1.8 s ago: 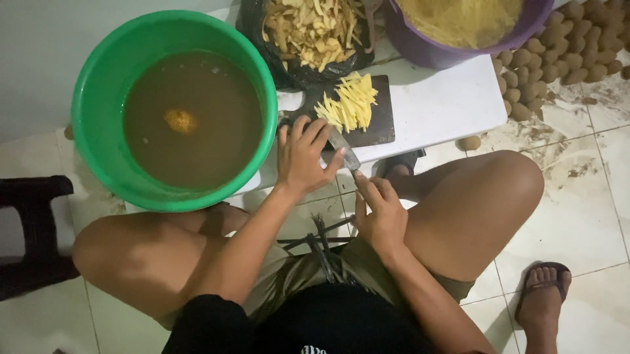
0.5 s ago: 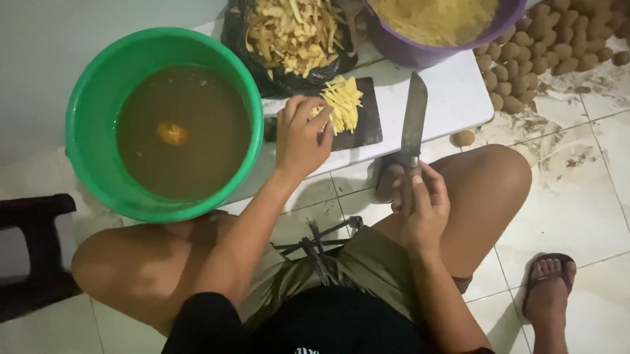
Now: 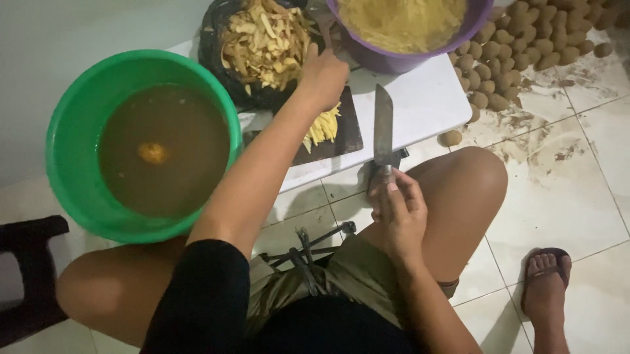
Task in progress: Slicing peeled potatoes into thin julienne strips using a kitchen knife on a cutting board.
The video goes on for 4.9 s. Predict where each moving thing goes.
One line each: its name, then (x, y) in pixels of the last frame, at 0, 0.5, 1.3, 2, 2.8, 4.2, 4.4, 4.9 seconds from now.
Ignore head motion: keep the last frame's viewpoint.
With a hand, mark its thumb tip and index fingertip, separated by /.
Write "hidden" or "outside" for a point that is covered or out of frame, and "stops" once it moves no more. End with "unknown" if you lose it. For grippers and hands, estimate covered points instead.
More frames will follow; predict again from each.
kitchen knife: (384, 152) (383, 157) (336, 166) (308, 174) (318, 171) (308, 175) stops
peeled potato slice: hidden hidden (296, 150) (281, 159) (283, 150) (292, 143) stops
left hand: (331, 81)/(333, 84) (327, 89)/(331, 87) (290, 148)/(296, 130) (273, 155)/(275, 145) (277, 145)/(279, 136) (289, 148)/(290, 149) stops
right hand: (393, 187)/(390, 171) (392, 189)/(390, 173) (347, 200)/(351, 179) (317, 199)/(319, 177) (326, 198)/(331, 178) (318, 208)/(319, 186) (318, 209)/(319, 188) (317, 203)/(315, 186)

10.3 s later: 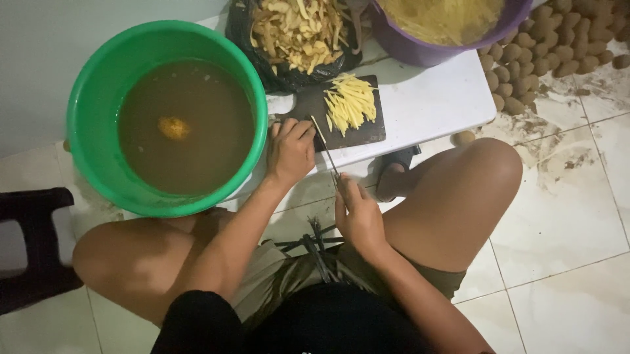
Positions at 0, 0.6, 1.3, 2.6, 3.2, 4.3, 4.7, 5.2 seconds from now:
kitchen knife: (332, 162) (337, 169) (337, 161) (330, 162) (338, 171) (345, 161) (355, 154) (415, 141)
left hand: (311, 136)/(315, 131) (312, 138)/(315, 130) (305, 132)/(310, 134) (306, 134)/(307, 133) (306, 134)/(308, 134) (339, 149)/(327, 130) (333, 118)/(330, 102) (343, 95)/(355, 90)
right hand: (338, 194)/(340, 180) (347, 204)/(352, 196) (346, 192)/(349, 178) (336, 196)/(339, 179) (350, 203)/(352, 189) (355, 189)/(349, 173) (366, 192)/(370, 173) (418, 177)/(424, 158)

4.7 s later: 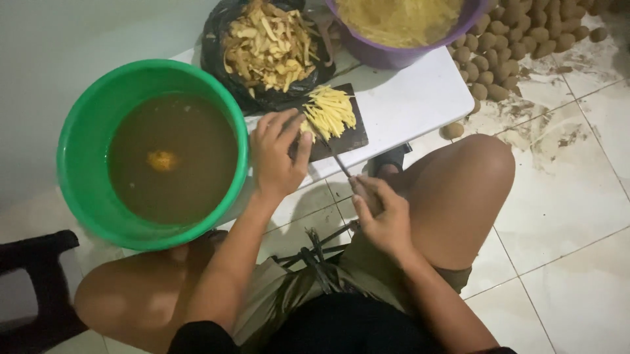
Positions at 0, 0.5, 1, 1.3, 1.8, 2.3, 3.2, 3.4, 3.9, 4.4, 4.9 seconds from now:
kitchen knife: (340, 163) (396, 143) (393, 140) (391, 143) (391, 143) (391, 141) (386, 149) (381, 149) (382, 150) (384, 149) (388, 147)
left hand: (311, 133)/(307, 117) (325, 106)/(335, 99) (330, 109)/(336, 103) (325, 117)/(331, 106) (337, 111)/(345, 107) (328, 115)/(333, 109) (343, 92)/(349, 82) (359, 100)/(346, 90) (330, 106)/(333, 97) (342, 106)/(338, 104) (337, 101)/(336, 105)
right hand: (355, 198)/(356, 179) (404, 177)/(408, 158) (402, 176)/(405, 155) (399, 177)/(402, 156) (399, 177)/(401, 156) (399, 176)/(402, 155) (400, 179)/(396, 160) (395, 179)/(391, 161) (395, 180)/(392, 163) (396, 178)/(393, 160) (399, 177)/(396, 159)

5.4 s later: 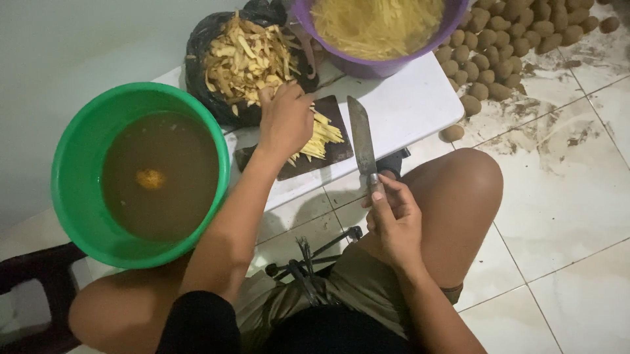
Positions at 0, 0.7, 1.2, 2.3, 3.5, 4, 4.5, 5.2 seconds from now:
kitchen knife: (367, 164) (355, 169) (297, 188) (296, 192) (295, 189) (295, 189) (295, 193) (301, 189)
peeled potato slice: hidden (280, 138) (270, 170) (271, 159) (276, 159) (277, 160) (276, 163) (277, 166)
left hand: (309, 106)/(311, 102) (265, 142)/(275, 133) (259, 166)/(255, 147) (274, 171)/(274, 168) (274, 169)/(279, 165) (275, 169)/(280, 162) (275, 173)/(281, 168) (276, 173)/(280, 170)
right hand: (375, 195)/(377, 175) (364, 197)/(363, 179) (314, 218)/(313, 195) (309, 222)/(310, 199) (310, 223)/(309, 206) (311, 220)/(307, 201) (311, 226)/(308, 207) (316, 223)/(316, 206)

